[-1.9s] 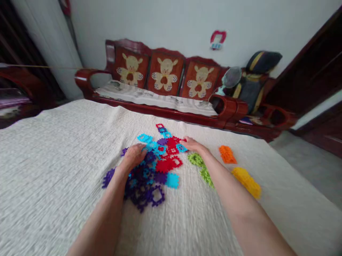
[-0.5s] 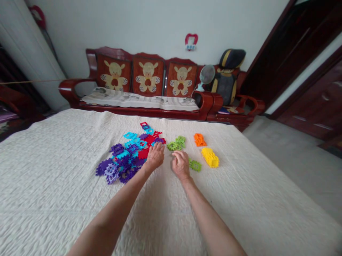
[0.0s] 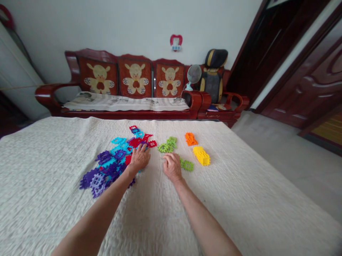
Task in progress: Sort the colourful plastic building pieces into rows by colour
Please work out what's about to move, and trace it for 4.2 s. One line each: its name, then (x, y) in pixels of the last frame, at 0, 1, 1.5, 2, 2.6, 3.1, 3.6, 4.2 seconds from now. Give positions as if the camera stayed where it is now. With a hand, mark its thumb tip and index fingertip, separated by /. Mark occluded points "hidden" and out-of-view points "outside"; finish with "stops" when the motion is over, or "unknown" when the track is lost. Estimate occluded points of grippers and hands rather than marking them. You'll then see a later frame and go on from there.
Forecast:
left hand: (149, 154)/(150, 150) (155, 154)/(159, 147) (153, 153)/(158, 148) (153, 153)/(158, 148) (154, 153)/(158, 149) (154, 153)/(158, 149) (154, 153)/(159, 150) (161, 152)/(161, 149)
right hand: (166, 161)/(162, 159) (168, 160)/(163, 158) (170, 139)/(174, 137) (171, 148)/(169, 144) (175, 145)/(173, 140) (175, 139)/(177, 135) (177, 141)/(176, 138) (174, 148)/(174, 149)

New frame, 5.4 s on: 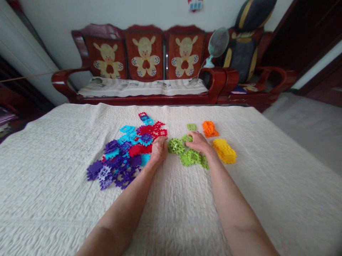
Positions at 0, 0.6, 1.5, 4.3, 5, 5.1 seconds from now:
green lattice square piece: (188, 139) (189, 137) (192, 126) (195, 128) stops
left hand: (164, 142)/(168, 139) (164, 143)/(168, 140) (164, 143)/(169, 140) (161, 147)/(162, 143) stops
right hand: (187, 143)/(186, 136) (187, 140)/(189, 133) (190, 129)/(193, 126) (179, 147)/(180, 147) (191, 143)/(192, 138) (187, 146)/(193, 140)

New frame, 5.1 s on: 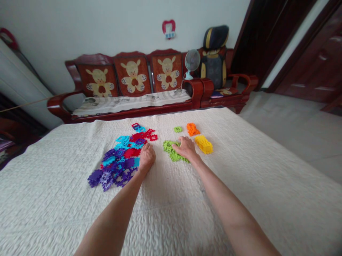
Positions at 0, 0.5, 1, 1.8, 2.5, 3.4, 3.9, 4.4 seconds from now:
green open-centre piece: hidden (177, 139) (177, 127) (177, 129) hidden hidden hidden hidden
green round gear piece: hidden hidden (169, 146) (170, 145) (178, 131) stops
left hand: (152, 150)/(153, 146) (151, 149)/(154, 147) (149, 148)/(153, 147) (149, 148)/(153, 148) (150, 148)/(153, 147) (149, 148)/(153, 147) (150, 148)/(153, 147) (153, 155)/(155, 156)
right hand: (174, 144)/(179, 139) (175, 142)/(178, 137) (176, 129)/(179, 127) (171, 149)/(169, 142) (176, 134)/(179, 129) (175, 130)/(179, 127) (176, 139)/(177, 135) (178, 158)/(181, 148)

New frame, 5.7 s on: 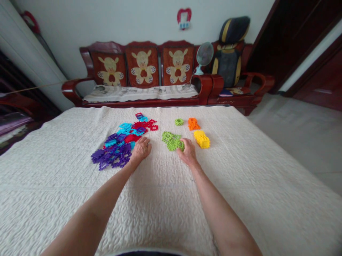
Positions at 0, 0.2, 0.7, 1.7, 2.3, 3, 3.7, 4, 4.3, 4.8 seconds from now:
green toothed ring piece: (180, 145) (180, 144) (181, 145) (181, 145) (182, 142) (181, 142) (178, 118) stops
left hand: (149, 144)/(151, 142) (150, 144)/(151, 142) (150, 144)/(151, 141) (148, 143)/(150, 142) (150, 136)/(152, 136) (159, 130)/(160, 131) stops
right hand: (179, 148)/(179, 139) (179, 148)/(179, 139) (180, 148)/(179, 139) (180, 148)/(179, 140) (178, 146)/(181, 139) (179, 146)/(181, 139) (177, 121)/(180, 116) stops

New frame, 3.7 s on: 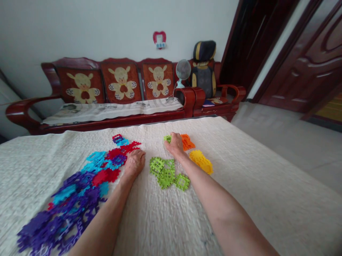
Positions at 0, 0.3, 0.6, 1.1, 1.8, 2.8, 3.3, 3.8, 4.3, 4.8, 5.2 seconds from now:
green lattice gear piece: (157, 165) (157, 165) (157, 165) (157, 165) (159, 164) (172, 155) (174, 155) (173, 156) (173, 154) hidden hidden
right hand: (167, 141)/(169, 135) (166, 144)/(170, 136) (165, 144)/(169, 137) (165, 143)/(169, 137) (156, 170)/(160, 160) (173, 161)/(173, 150) (177, 160)/(173, 148) (173, 159)/(173, 153) (174, 158)/(171, 152) (167, 153)/(172, 147) (168, 147)/(169, 136)

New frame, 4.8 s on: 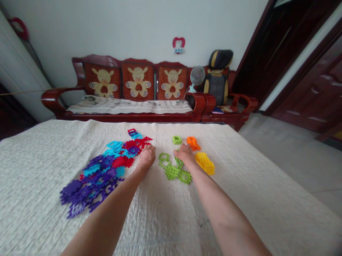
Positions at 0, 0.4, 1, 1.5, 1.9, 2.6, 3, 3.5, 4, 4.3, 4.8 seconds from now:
left hand: (153, 150)/(155, 152) (153, 151)/(155, 152) (153, 151)/(155, 152) (153, 151)/(155, 151) (153, 151)/(155, 151) (153, 151)/(155, 151) (153, 151)/(156, 151) (152, 150)/(156, 146) (147, 160)/(149, 159) (146, 162)/(149, 160) (146, 160)/(148, 161)
right hand: (175, 151)/(180, 146) (177, 146)/(179, 137) (174, 147)/(175, 140) (163, 161)/(164, 154) (178, 149)/(177, 142) (183, 145)/(183, 143) (181, 144)/(181, 142) (183, 153)/(183, 151) (181, 164)/(183, 163) (176, 162)/(178, 159) (164, 166)/(165, 158)

